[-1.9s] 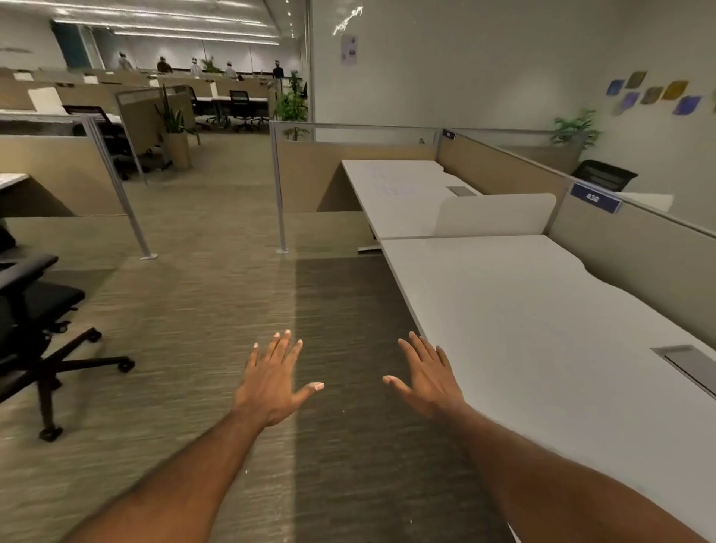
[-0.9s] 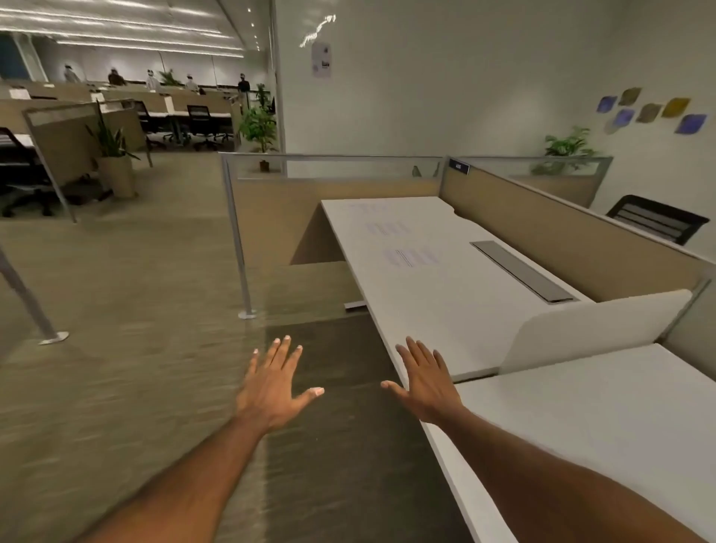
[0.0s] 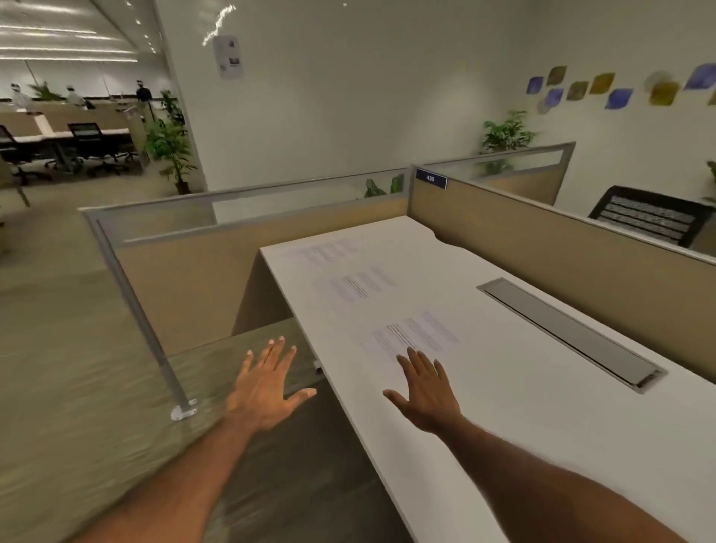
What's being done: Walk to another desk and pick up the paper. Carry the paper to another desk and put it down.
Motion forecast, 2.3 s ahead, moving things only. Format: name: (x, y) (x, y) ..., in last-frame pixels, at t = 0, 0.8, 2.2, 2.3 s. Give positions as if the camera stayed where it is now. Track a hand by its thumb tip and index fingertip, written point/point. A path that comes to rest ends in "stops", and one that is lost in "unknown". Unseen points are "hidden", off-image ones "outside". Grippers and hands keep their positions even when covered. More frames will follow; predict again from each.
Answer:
left hand: (314, 386)/(291, 341) (383, 311)/(388, 292) (402, 309)/(405, 313) (407, 306)/(411, 309)
right hand: (385, 385)/(400, 351) (424, 340)/(456, 335) (429, 345)/(467, 355) (437, 343)/(470, 361)

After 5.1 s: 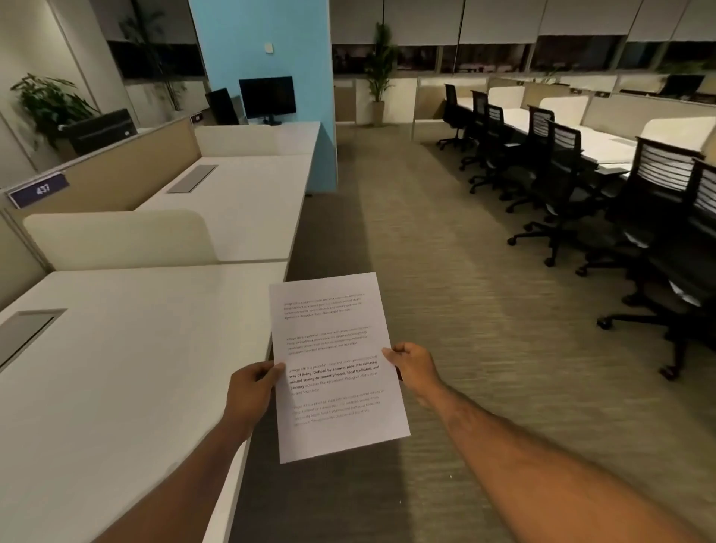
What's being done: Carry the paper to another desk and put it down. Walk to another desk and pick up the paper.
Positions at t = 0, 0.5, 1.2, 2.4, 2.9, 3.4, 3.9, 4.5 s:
printed paper sheet: (336, 364) (326, 264) (311, 203) (259, 189) (248, 192) (248, 194) (242, 191) (242, 191)
left hand: (282, 366)/(288, 369) (291, 262)/(295, 264) (285, 202)/(289, 206) (247, 194)/(246, 194) (254, 193)/(238, 194) (258, 194)/(240, 197) (250, 188)/(228, 192) (268, 213)/(248, 221)
right hand: (384, 352)/(383, 356) (361, 256)/(361, 261) (335, 194)/(335, 197) (267, 174)/(266, 175) (253, 178)/(252, 179) (257, 183)/(251, 182) (246, 186)/(234, 183) (253, 214)/(230, 212)

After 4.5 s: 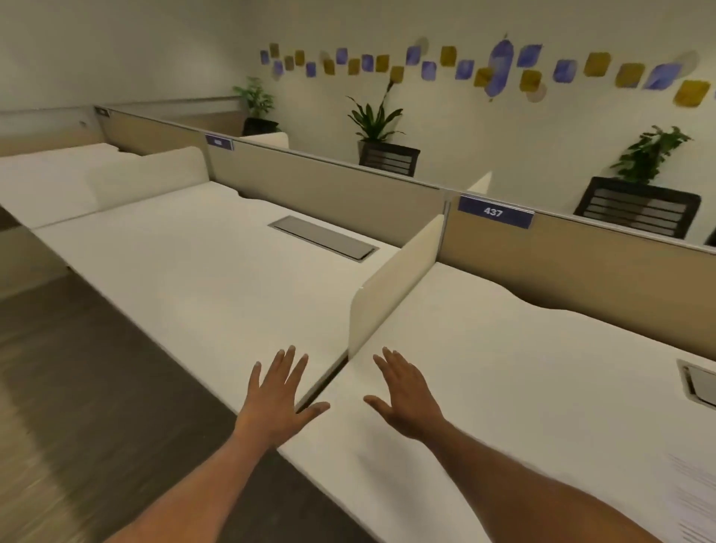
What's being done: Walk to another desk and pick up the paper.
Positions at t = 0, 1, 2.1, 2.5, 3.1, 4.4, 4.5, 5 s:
left hand: (324, 402)/(301, 352) (20, 298)/outside outside outside outside outside/(13, 147) outside/(17, 148) (26, 164)/(34, 159)
right hand: (367, 394)/(378, 353) (80, 284)/(90, 262) outside/(7, 207) outside outside (20, 161)/(40, 159) (22, 162)/(42, 159) (32, 169)/(50, 165)

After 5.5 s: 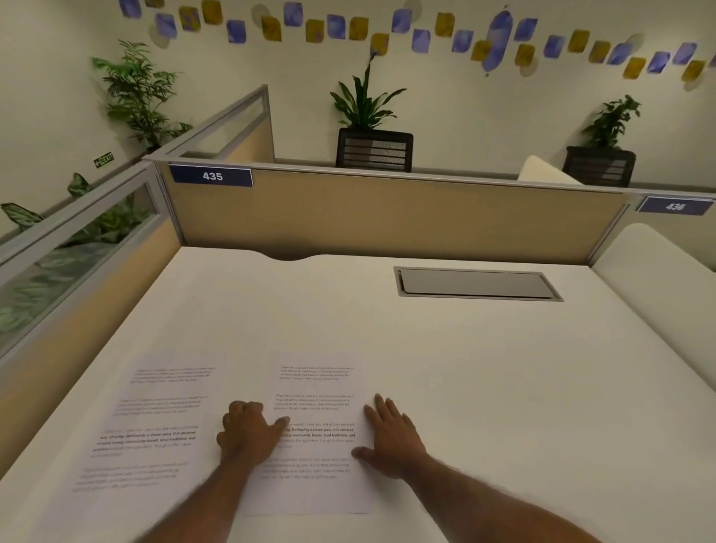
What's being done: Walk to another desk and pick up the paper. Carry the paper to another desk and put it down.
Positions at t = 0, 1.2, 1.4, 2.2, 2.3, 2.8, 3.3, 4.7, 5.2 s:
printed paper sheet: (313, 429) (425, 414) (494, 434) outside outside outside outside outside outside
left hand: (288, 417)/(260, 406) (373, 394)/(379, 387) (437, 402)/(444, 400) outside outside outside outside outside outside
right hand: (354, 446)/(369, 399) (480, 419)/(475, 419) (553, 447)/(547, 447) outside outside outside outside outside outside

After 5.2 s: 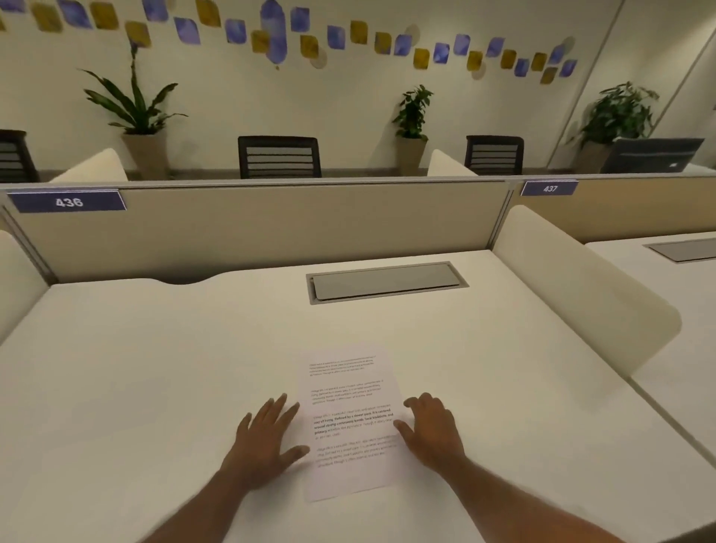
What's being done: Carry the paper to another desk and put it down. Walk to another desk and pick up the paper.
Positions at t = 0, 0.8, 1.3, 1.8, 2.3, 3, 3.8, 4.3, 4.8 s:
printed paper sheet: (350, 420) (319, 410) hidden hidden hidden hidden hidden hidden hidden
left hand: (305, 443)/(295, 398) outside outside unknown
right hand: (396, 418)/(404, 401) (113, 440)/(125, 372) outside outside outside unknown

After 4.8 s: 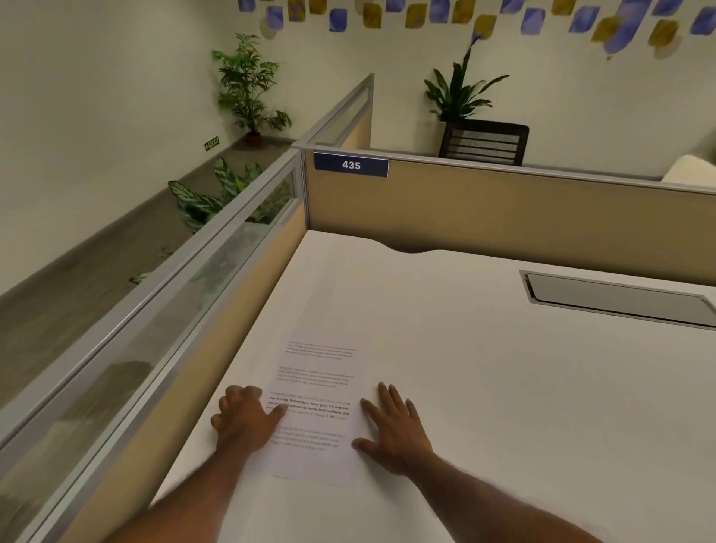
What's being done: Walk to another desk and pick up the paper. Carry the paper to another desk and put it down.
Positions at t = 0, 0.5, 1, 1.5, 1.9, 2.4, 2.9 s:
printed paper sheet: (312, 405) (310, 403) (323, 399) (415, 389) (541, 424) (633, 441) (626, 450)
left hand: (286, 404)/(260, 393) (277, 393)/(261, 380) (280, 384)/(283, 386) (365, 378)/(372, 377) (484, 409)/(488, 407) (590, 448)/(561, 401) (593, 473)/(569, 423)
right hand: (356, 437)/(365, 394) (355, 438)/(366, 395) (371, 407)/(395, 379) (459, 403)/(467, 415) (594, 438)/(596, 445) (683, 446)/(689, 455) (688, 461)/(699, 440)

